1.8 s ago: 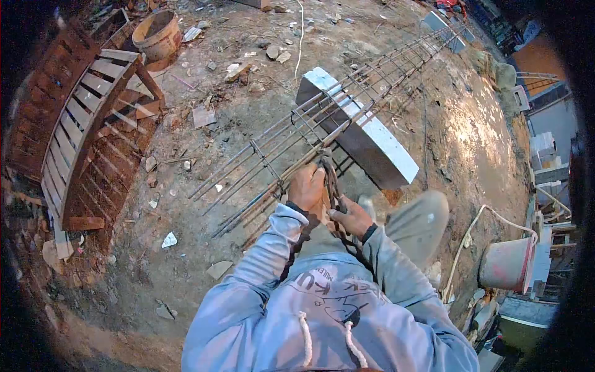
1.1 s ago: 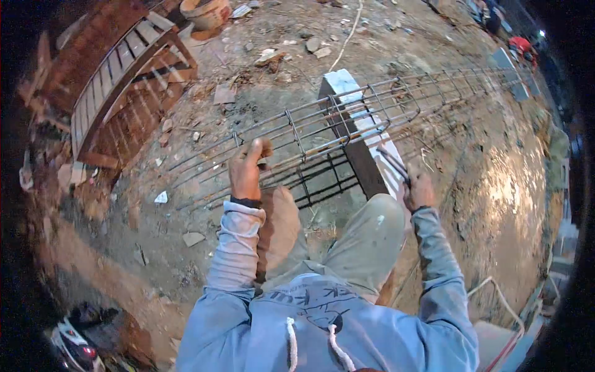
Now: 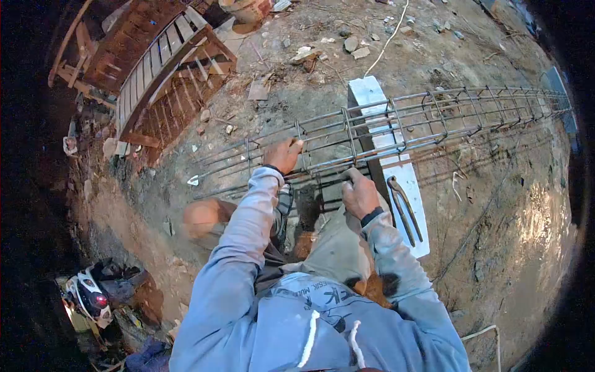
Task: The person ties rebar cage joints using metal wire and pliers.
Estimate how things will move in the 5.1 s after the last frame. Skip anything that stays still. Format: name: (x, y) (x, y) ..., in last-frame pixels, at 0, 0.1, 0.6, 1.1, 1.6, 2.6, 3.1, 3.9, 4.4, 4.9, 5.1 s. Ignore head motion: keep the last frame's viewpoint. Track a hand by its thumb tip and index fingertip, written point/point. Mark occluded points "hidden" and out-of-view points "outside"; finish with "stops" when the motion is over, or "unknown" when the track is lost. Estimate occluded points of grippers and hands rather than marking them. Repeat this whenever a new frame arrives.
long-handled metal pliers: (403, 208) (403, 208) (403, 208) (403, 208) (403, 208) (515, 265) (553, 108) (542, 101) stops
left hand: (302, 142)/(294, 143) (301, 138)/(295, 144) (305, 138)/(295, 146) (308, 138)/(296, 145) (304, 139)/(295, 144) (481, 81)/(468, 90) (530, 106)/(526, 100) (516, 107)/(513, 106) (526, 99)/(521, 101) stops
right hand: (347, 182)/(347, 175) (341, 177)/(343, 171) (320, 155)/(322, 157) (328, 160)/(330, 161) (363, 174)/(371, 162) (514, 283)/(516, 284) (555, 117)/(560, 113) (554, 112)/(552, 111) (541, 115)/(538, 113) (531, 118)/(527, 117) (535, 115)/(530, 115)

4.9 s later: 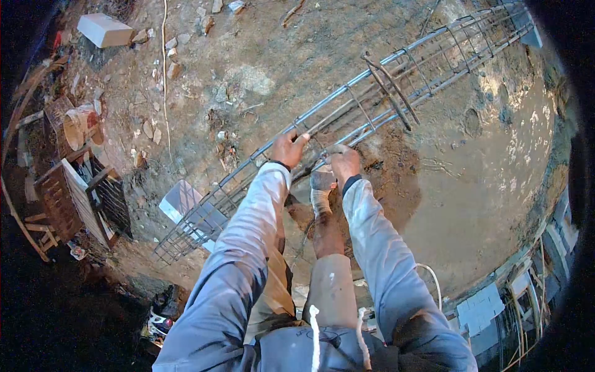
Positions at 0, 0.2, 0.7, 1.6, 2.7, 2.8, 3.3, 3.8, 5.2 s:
long-handled metal pliers: (390, 91) (390, 91) (390, 91) (390, 91) (390, 91) (390, 91) (390, 91) (390, 91) (383, 77)
left hand: (307, 136)/(301, 142) (309, 139)/(302, 147) (312, 147)/(308, 153) (296, 135)/(303, 144) (307, 149)/(301, 148) (309, 148)/(305, 151) (304, 141)/(302, 143) (313, 160)/(307, 140) (299, 141)/(300, 136)
right hand: (331, 156)/(327, 150) (332, 158)/(328, 152) (326, 152)/(322, 148) (321, 147)/(327, 149) (313, 154)/(316, 152) (314, 157)/(317, 154) (314, 155)/(316, 152) (307, 163)/(315, 163) (385, 99)/(392, 80)

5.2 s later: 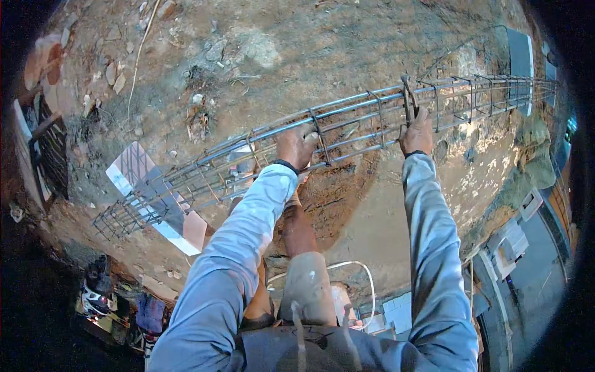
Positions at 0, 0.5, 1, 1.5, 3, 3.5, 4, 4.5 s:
long-handled metal pliers: (409, 102) (372, 161) (350, 154) (342, 152) (339, 177) (346, 169) (349, 163) (358, 162)
left hand: (316, 137)/(314, 130) (322, 153)/(316, 135) (316, 138)/(314, 132) (314, 136)/(314, 128) (337, 139)/(347, 142) (337, 133)/(346, 139) (330, 132)/(343, 143) (339, 124)/(350, 138)
right hand: (405, 123)/(419, 110) (379, 191)/(383, 191) (376, 188)/(367, 153) (373, 169)/(361, 139) (335, 207)/(343, 207) (352, 188)/(357, 202) (366, 185)/(375, 193) (377, 179)/(383, 168)

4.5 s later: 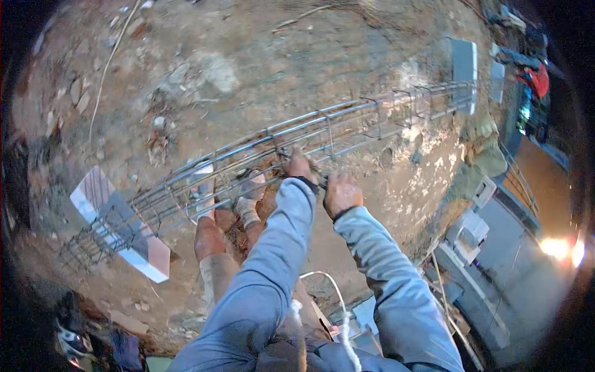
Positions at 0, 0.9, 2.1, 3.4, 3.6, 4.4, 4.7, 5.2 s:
long-handled metal pliers: (314, 172) (299, 166) (391, 248) (473, 106) stops
left hand: (294, 141)/(305, 153) (285, 144)/(304, 151) (421, 230)/(409, 226) (484, 111)/(481, 111) (487, 110)/(483, 110) (480, 98)/(478, 94) (477, 91)/(476, 87) (476, 96)/(472, 90)
right hand: (332, 185)/(336, 176) (317, 187)/(324, 193) (406, 268)/(400, 262) (477, 110)/(479, 108) (485, 115)/(481, 113) (478, 115)/(475, 116) stops

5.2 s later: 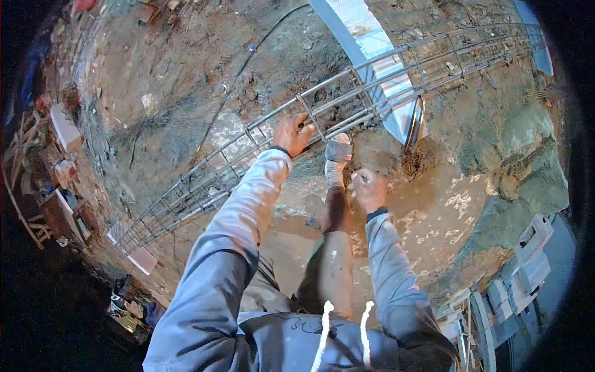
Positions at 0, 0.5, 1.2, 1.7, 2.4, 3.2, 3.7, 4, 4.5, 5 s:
thin metal tie wire: (355, 176) (330, 137) (314, 124) stops
left hand: (314, 126)/(306, 113) (314, 122)/(308, 121) (307, 121)/(312, 122) (305, 103)/(304, 117) (308, 129)/(305, 124) (308, 124)/(306, 128) (306, 121)/(300, 122) (306, 122)/(302, 124) (306, 112)/(304, 117) (306, 119)/(306, 118)
right hand: (354, 176)/(352, 178) (340, 140)/(344, 137) (321, 121)/(318, 122) (319, 121)/(321, 125) (318, 123)/(324, 121) (317, 122)/(321, 126) stops

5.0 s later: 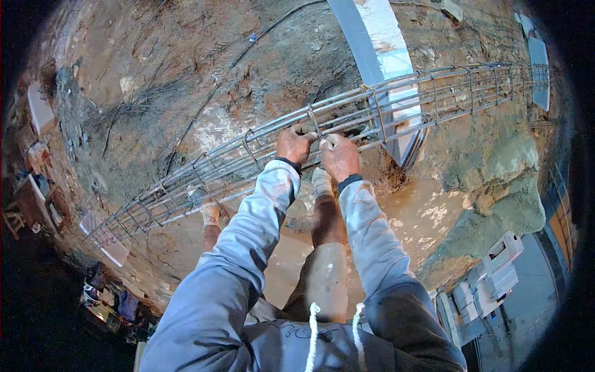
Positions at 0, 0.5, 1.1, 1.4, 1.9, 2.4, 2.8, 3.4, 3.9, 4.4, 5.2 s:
long-handled metal pliers: (415, 149) (415, 149) (415, 149) (415, 149) (415, 149) (415, 149) (415, 149) (415, 149) (415, 149) (418, 143) (347, 197)
left hand: (313, 136)/(312, 134) (308, 141)/(309, 132) (306, 143)/(299, 132) (312, 137)/(316, 130) (313, 136)/(315, 131) (312, 136)/(312, 132) (312, 141)/(313, 135) (309, 142)/(313, 134) stops
right hand: (324, 141)/(328, 144) (320, 130)/(332, 142) (312, 129)/(332, 135) (318, 139)/(327, 140) (329, 139)/(336, 137) (327, 138)/(332, 137) (318, 127)/(332, 132) (321, 141)/(322, 138) (341, 152)/(334, 143) (413, 159)/(429, 155) (349, 232)/(341, 205)

